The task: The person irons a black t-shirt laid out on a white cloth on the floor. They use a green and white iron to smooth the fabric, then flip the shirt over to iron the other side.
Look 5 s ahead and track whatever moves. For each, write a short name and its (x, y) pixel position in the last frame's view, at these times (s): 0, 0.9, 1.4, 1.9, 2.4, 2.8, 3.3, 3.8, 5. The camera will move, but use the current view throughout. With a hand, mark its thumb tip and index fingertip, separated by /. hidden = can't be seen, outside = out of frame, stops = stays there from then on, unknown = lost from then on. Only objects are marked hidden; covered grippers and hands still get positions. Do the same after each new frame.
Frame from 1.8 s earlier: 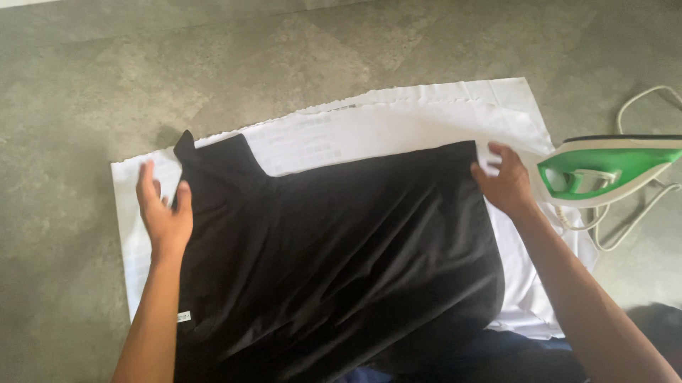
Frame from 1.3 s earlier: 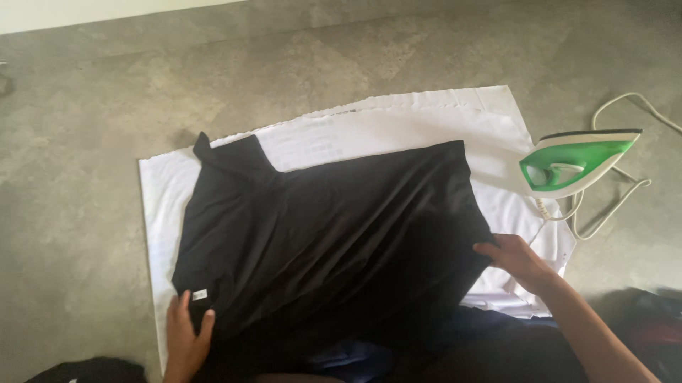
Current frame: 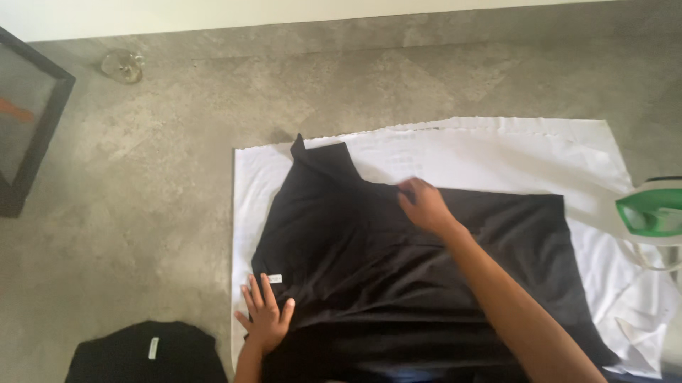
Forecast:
black t-shirt: (410, 287) (412, 281) (404, 276) (412, 272) (410, 266) (413, 268) (407, 271) (399, 269) (399, 269)
green and white iron: (654, 212) (654, 212) (654, 212) (654, 212) (654, 212) (654, 212) (654, 212) (654, 212) (495, 248)
left hand: (290, 301)/(264, 277) (292, 301)/(263, 278) (288, 300)/(257, 275) (336, 223)/(332, 193) (357, 215)/(334, 178) (359, 243)/(340, 206) (359, 243)/(338, 205) (358, 237)/(332, 204) (308, 287)/(296, 259)
right hand: (402, 196)/(401, 186) (395, 152)/(399, 146) (520, 251)/(546, 214) (509, 205)/(526, 180) (507, 220)/(532, 186) (527, 253)/(537, 217) (540, 322)/(537, 268) (514, 287)/(533, 215) (473, 237)/(496, 235)

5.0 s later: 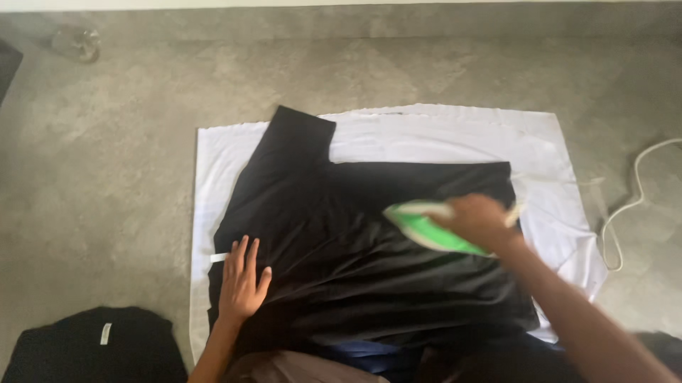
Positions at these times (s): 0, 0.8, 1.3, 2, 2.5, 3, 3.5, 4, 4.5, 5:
green and white iron: (445, 227) (390, 234) (457, 196) (459, 227) (366, 247) (480, 236) (386, 225) (461, 196) (486, 186) (436, 222)
right hand: (425, 217)/(448, 215) (371, 238)/(400, 232) (430, 180)/(462, 186) (434, 228)/(471, 233) (331, 261)/(365, 260) (456, 239)/(490, 242) (352, 233)/(385, 232) (437, 189)/(469, 192) (460, 178)/(494, 185) (411, 227)/(444, 225)

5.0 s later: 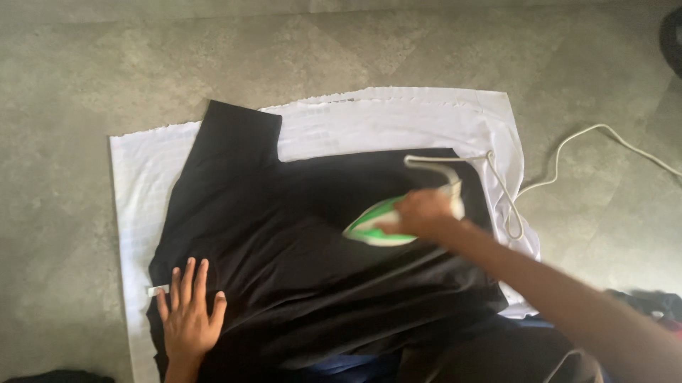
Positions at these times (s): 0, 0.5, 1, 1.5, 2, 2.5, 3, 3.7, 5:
green and white iron: (400, 218) (459, 165) (328, 217) (384, 203) (350, 220) (364, 202) (357, 204) (379, 206) (345, 230)
left hand: (221, 297)/(203, 262) (222, 295)/(204, 261) (221, 295)/(203, 262) (221, 294)/(198, 262) (250, 274)/(215, 233) (256, 296)/(215, 233) (255, 298)/(213, 231) (255, 299)/(213, 231) (216, 274)/(197, 250)
right hand: (374, 226)/(408, 218) (439, 143)/(469, 158) (294, 218)/(333, 212) (354, 199)/(391, 201) (325, 227)/(355, 217) (327, 198)/(366, 196) (330, 203)/(366, 197) (357, 206)/(389, 201) (333, 225)/(331, 207)

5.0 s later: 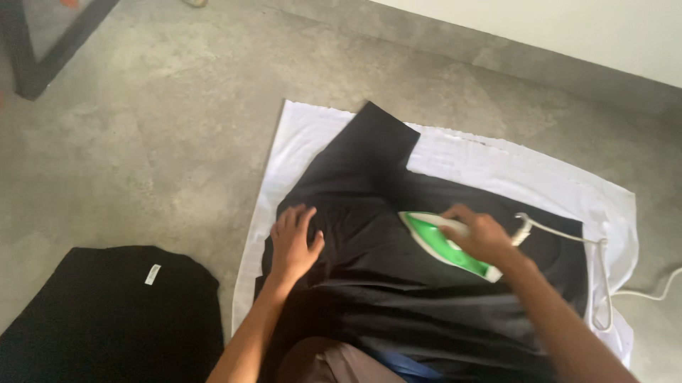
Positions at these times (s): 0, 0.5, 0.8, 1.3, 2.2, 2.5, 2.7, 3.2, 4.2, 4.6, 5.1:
green and white iron: (453, 244) (368, 224) (362, 230) (356, 204) (379, 191) (353, 185) (355, 194) (351, 200) (402, 207) (546, 250) (393, 233)
left hand: (321, 236)/(315, 210) (320, 253)/(326, 229) (321, 253)/(322, 237) (323, 254)/(320, 222) (329, 211)/(309, 194) (331, 221)/(300, 180) (330, 220)/(298, 181) (332, 233)/(294, 180) (333, 231)/(294, 180) (324, 209)/(291, 182) (327, 212)/(331, 186)
right hand: (445, 234)/(445, 219) (355, 209)/(362, 199) (347, 214)/(355, 206) (336, 188)/(342, 182) (361, 178)/(369, 170) (336, 171)/(342, 164) (337, 183)/(343, 175) (333, 192)/(336, 181) (389, 202)/(390, 187) (534, 238)/(543, 233) (358, 223)/(371, 232)

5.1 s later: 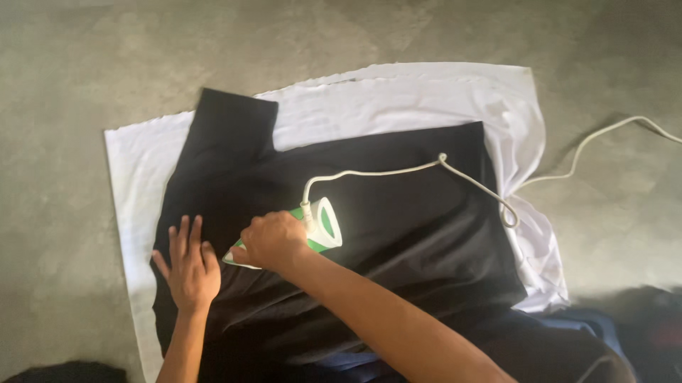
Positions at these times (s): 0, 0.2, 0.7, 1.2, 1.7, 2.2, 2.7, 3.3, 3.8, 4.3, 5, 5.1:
green and white iron: (286, 236) (347, 226) (431, 204) (385, 223) (376, 231) (279, 244) (266, 241) (442, 217) (279, 179) (224, 153) (225, 146) (223, 141)
left hand: (207, 246)/(199, 216) (208, 245)/(200, 219) (211, 246)/(200, 218) (211, 247)/(200, 218) (189, 251)/(199, 231) (163, 261)/(187, 233) (171, 255)/(174, 227) (207, 248)/(191, 228) (209, 254)/(193, 232) stops
right hand: (236, 250)/(264, 245) (308, 235)/(339, 228) (403, 200)/(438, 206) (348, 230)/(384, 227) (342, 243)/(380, 231) (233, 248)/(277, 235) (218, 245)/(256, 235) (415, 196)/(448, 203) (244, 187)/(285, 170) (180, 165)/(223, 141) (193, 158)/(235, 136) (190, 150)/(232, 132)

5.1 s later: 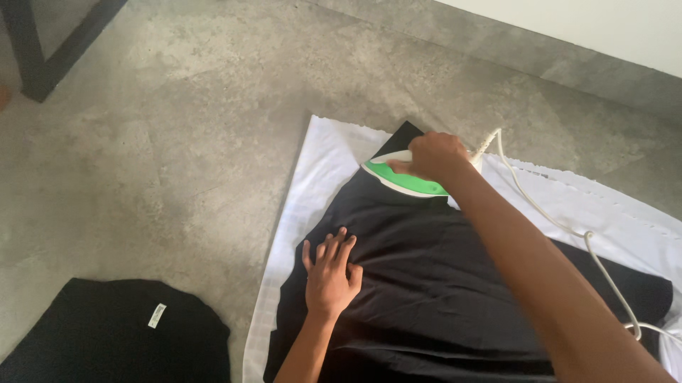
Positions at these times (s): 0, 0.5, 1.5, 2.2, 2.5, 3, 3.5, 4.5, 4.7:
green and white iron: (418, 173) (434, 155) (445, 146) (432, 183) (435, 181) (416, 170) (501, 275) (416, 292) (513, 317)
left hand: (348, 264)/(353, 240) (348, 266)/(354, 241) (345, 265)/(352, 241) (346, 265)/(351, 240) (347, 265)/(352, 240) (347, 264)/(352, 240) (347, 261)/(352, 234) (300, 246)/(317, 226) (335, 237)/(338, 218)
right hand: (388, 168)/(425, 169) (407, 136)/(440, 145) (415, 126)/(448, 133) (406, 180)/(435, 173) (412, 185)/(445, 176) (387, 168)/(418, 159) (472, 264)/(504, 261) (373, 298)/(398, 289) (472, 315)/(495, 306)

